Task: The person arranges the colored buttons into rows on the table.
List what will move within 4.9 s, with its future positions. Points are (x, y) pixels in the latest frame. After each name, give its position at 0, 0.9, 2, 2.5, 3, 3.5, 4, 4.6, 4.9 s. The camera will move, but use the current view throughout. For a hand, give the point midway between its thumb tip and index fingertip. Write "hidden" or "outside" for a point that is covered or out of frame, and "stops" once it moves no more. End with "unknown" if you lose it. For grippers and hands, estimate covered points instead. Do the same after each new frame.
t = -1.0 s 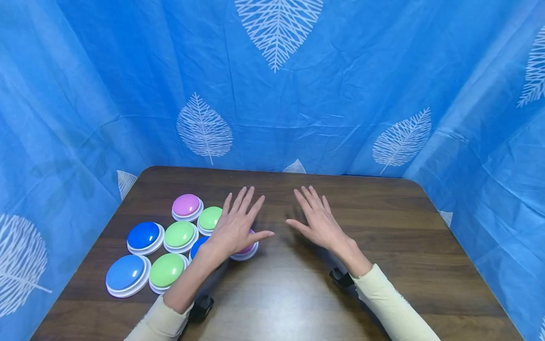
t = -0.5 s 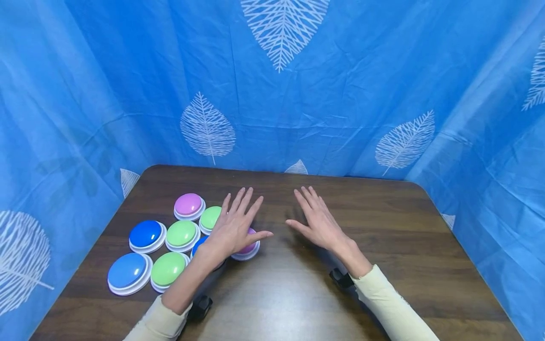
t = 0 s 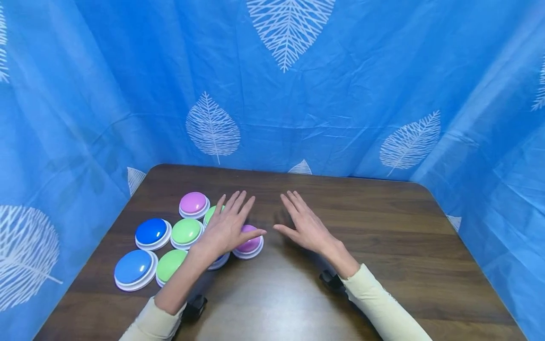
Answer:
pink round button with white base: (248, 242) (248, 242) (247, 241) (248, 241) (248, 241) (252, 234) (258, 212) (267, 208) (264, 211)
left hand: (260, 216) (248, 238) (245, 245) (246, 246) (246, 246) (250, 238) (256, 214) (264, 209) (262, 212)
right hand: (280, 211) (256, 238) (250, 242) unknown

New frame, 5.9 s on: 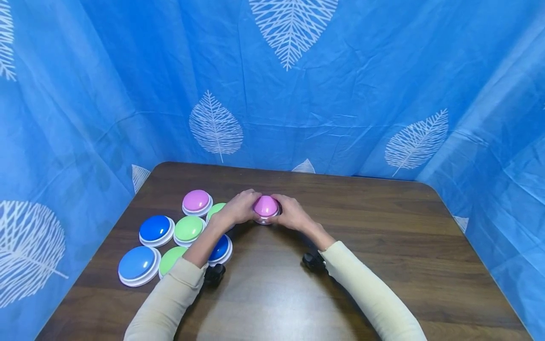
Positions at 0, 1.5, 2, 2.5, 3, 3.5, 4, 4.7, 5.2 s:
left hand: (264, 209) (261, 207) (256, 202) (254, 200) (239, 207) (226, 210) (223, 213) stops
right hand: (268, 209) (269, 207) (265, 200) (257, 194) (246, 198) (235, 206) (232, 212) (228, 215) (228, 215)

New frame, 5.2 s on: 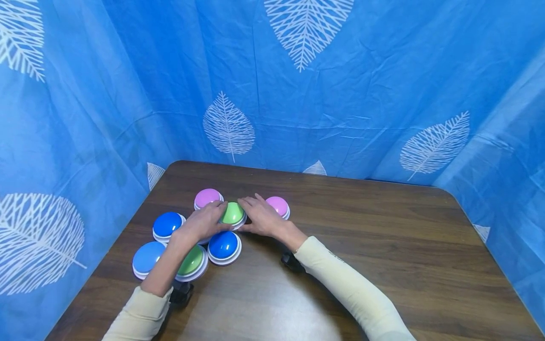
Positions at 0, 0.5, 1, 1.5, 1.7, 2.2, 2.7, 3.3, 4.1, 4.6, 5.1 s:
green round button with white base: (232, 215) (232, 215) (233, 214) (232, 214) (232, 214) (232, 215) (232, 215) (235, 209) (241, 202) (246, 201) (253, 200)
left hand: (231, 215) (232, 215) (234, 215) (233, 214) (233, 214) (232, 213) (232, 211) (235, 206) (241, 198) (245, 197) (254, 196)
right hand: (238, 215) (234, 215) (234, 215) (233, 215) (234, 215) (233, 215) (233, 215) (238, 208) (245, 202) (251, 200) (258, 199)

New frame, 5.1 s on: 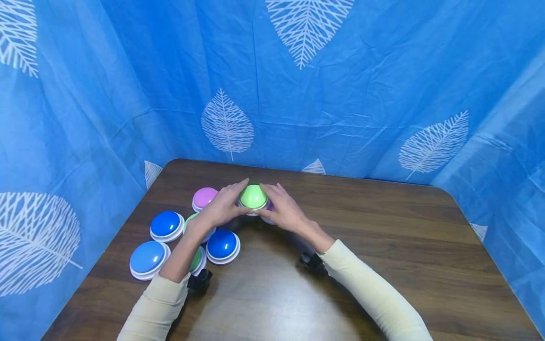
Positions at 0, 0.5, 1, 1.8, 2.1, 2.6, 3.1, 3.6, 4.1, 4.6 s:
green round button with white base: (253, 199) (263, 197) (272, 199) (289, 202) (295, 202) (305, 204) (309, 207) (307, 209) stops
left hand: (253, 195) (263, 194) (272, 197) (289, 199) (296, 202) (307, 205) (310, 209) (307, 210) stops
right hand: (258, 199) (268, 198) (277, 199) (294, 201) (301, 201) (311, 203) (315, 207) (312, 209) unknown

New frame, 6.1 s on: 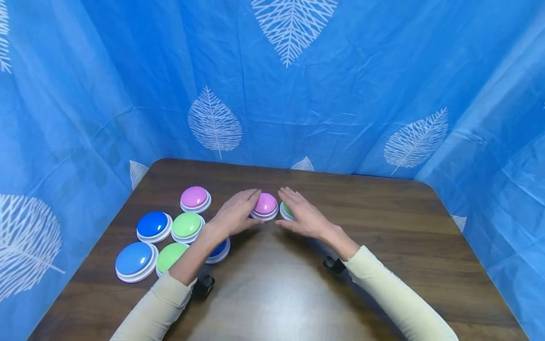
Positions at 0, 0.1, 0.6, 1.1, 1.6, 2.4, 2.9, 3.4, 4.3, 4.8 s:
dark blue round button with white base: (213, 246) (213, 246) (213, 246) (213, 246) (213, 246) (210, 244) (210, 244) (210, 244) (222, 235) (234, 228)
left hand: (263, 208) (258, 208) (228, 222) (210, 238) (205, 245) (205, 244) (206, 244) (206, 246) (217, 239) (230, 229)
right hand: (279, 209) (275, 208) (254, 221) (232, 237) (220, 243) (216, 244) unknown

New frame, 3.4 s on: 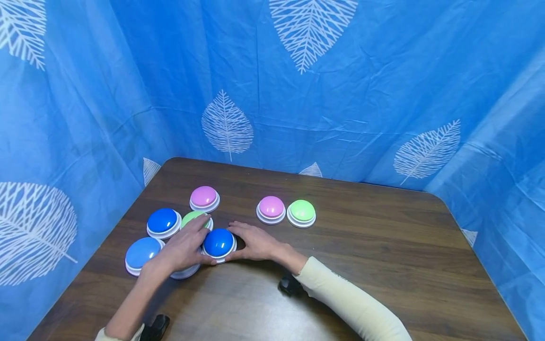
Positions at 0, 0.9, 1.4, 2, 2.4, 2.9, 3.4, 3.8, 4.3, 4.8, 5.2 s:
dark blue round button with white base: (219, 244) (230, 236) (243, 229) (258, 220) (266, 218) (276, 215) (289, 214) (299, 214) (311, 215) (321, 216) (329, 218)
left hand: (215, 245) (226, 239) (239, 230) (254, 223) (262, 220) (272, 217) (286, 216) (296, 217) (308, 217) (319, 217) (326, 219)
right hand: (225, 245) (236, 236) (248, 230) (263, 223) (273, 219) (283, 216) (296, 215) (307, 216) (318, 217) (329, 218) (337, 220)

